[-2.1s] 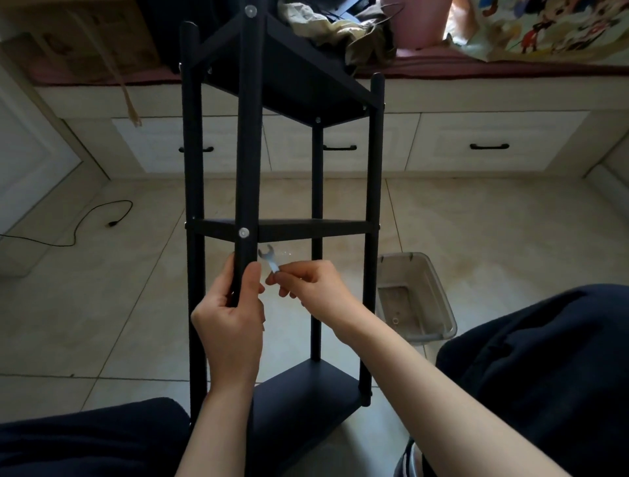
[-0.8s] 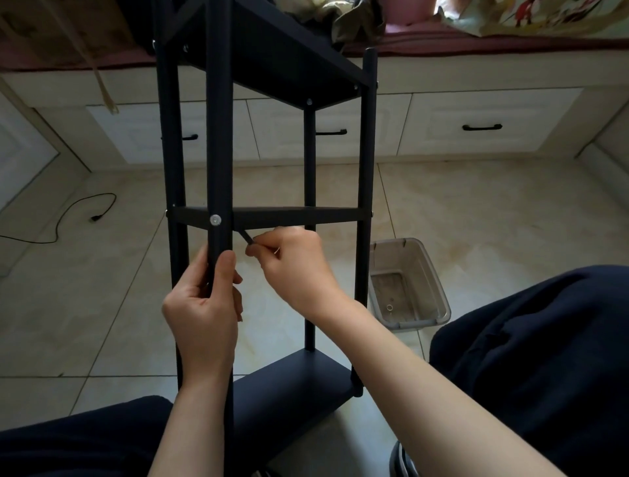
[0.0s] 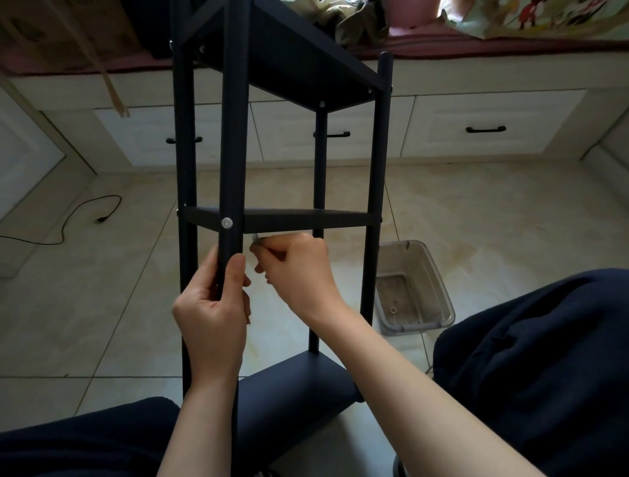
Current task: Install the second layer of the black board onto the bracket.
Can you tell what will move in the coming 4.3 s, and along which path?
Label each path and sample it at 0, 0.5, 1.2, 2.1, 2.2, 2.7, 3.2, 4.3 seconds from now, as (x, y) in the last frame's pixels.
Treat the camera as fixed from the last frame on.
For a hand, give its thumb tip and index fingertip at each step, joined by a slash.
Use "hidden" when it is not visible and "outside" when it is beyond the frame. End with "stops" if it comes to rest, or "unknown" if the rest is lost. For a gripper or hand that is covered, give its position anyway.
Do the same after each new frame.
small silver wrench: (255, 239) (250, 243) (243, 249) (252, 243) (251, 241) (248, 242) hidden (256, 249)
right hand: (258, 243)/(251, 253) (241, 238)/(237, 238) (253, 259)/(242, 272) (267, 247)/(255, 255) (265, 244)/(255, 251) (253, 246)/(247, 245) (234, 241)/(232, 248) (264, 259)/(254, 274)

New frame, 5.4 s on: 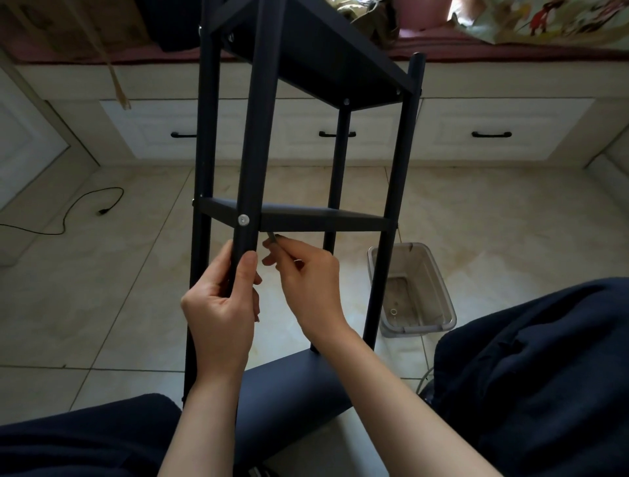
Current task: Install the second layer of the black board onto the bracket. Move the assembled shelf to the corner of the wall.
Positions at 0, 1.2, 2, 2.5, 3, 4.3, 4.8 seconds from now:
black three-tier shelf: (295, 218) (285, 216) (310, 210) (311, 209) (310, 212) (290, 221) (291, 238)
small silver wrench: (272, 238) (282, 254) (414, 296) (403, 320) stops
left hand: (247, 254)/(245, 233) (238, 251)/(243, 247) (292, 240)/(287, 223) (295, 243)/(290, 225) (292, 242)/(284, 216) (211, 282)/(205, 274) (218, 294)/(210, 291)
right hand: (276, 245)/(264, 243) (280, 266)/(276, 259) (423, 306)/(416, 315) (408, 230)/(402, 246) (394, 207)/(398, 186) (385, 228)/(399, 192) (402, 229)/(398, 215)

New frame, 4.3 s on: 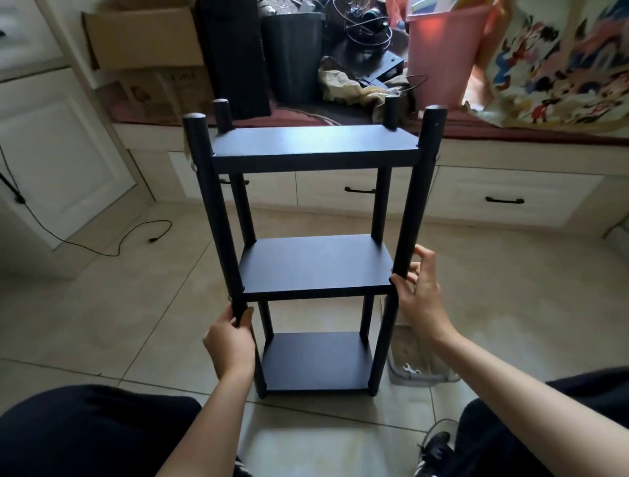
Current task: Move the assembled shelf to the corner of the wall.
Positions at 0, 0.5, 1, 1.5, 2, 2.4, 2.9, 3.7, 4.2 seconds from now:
black three-tier shelf: (314, 264) (315, 277) (316, 271) (310, 197) (305, 126) outside outside hidden hidden
left hand: (245, 308)/(240, 301) (251, 318)/(246, 313) (221, 182)/(218, 186) (236, 110)/(239, 128) (236, 78)/(242, 93) outside outside outside unknown
right hand: (393, 276)/(405, 248) (406, 279)/(403, 267) (421, 168)/(421, 155) (375, 109)/(377, 103) (365, 79)/(368, 94) outside outside unknown

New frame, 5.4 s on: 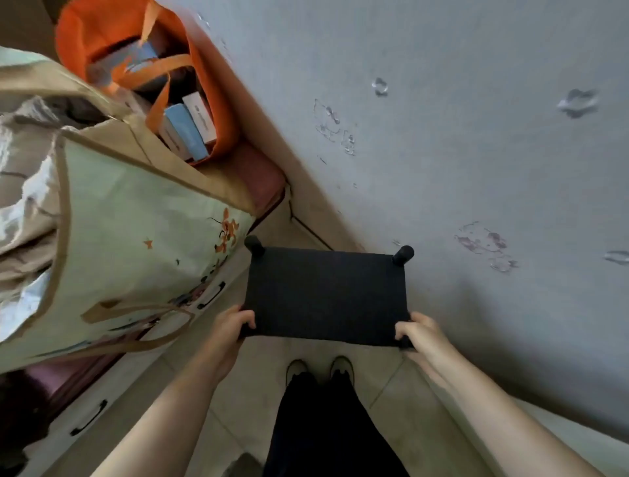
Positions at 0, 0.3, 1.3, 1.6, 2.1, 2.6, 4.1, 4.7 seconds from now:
black three-tier shelf: (326, 296) (316, 283) (313, 294) (315, 285) (317, 258) (322, 239) (318, 233) (314, 222)
left hand: (253, 330)/(253, 320) (252, 310)/(263, 291) (266, 268)/(259, 263) (276, 256)/(261, 251) (284, 218)/(276, 209) (287, 203)/(282, 186) (319, 256)/(307, 263) (319, 245)/(307, 253)
right hand: (395, 339)/(390, 328) (372, 324)/(367, 308) (361, 295)/(369, 286) (366, 286)/(369, 280) (360, 274)/(363, 271) (356, 267)/(361, 261) (370, 244)/(370, 245) (367, 221)/(367, 228)

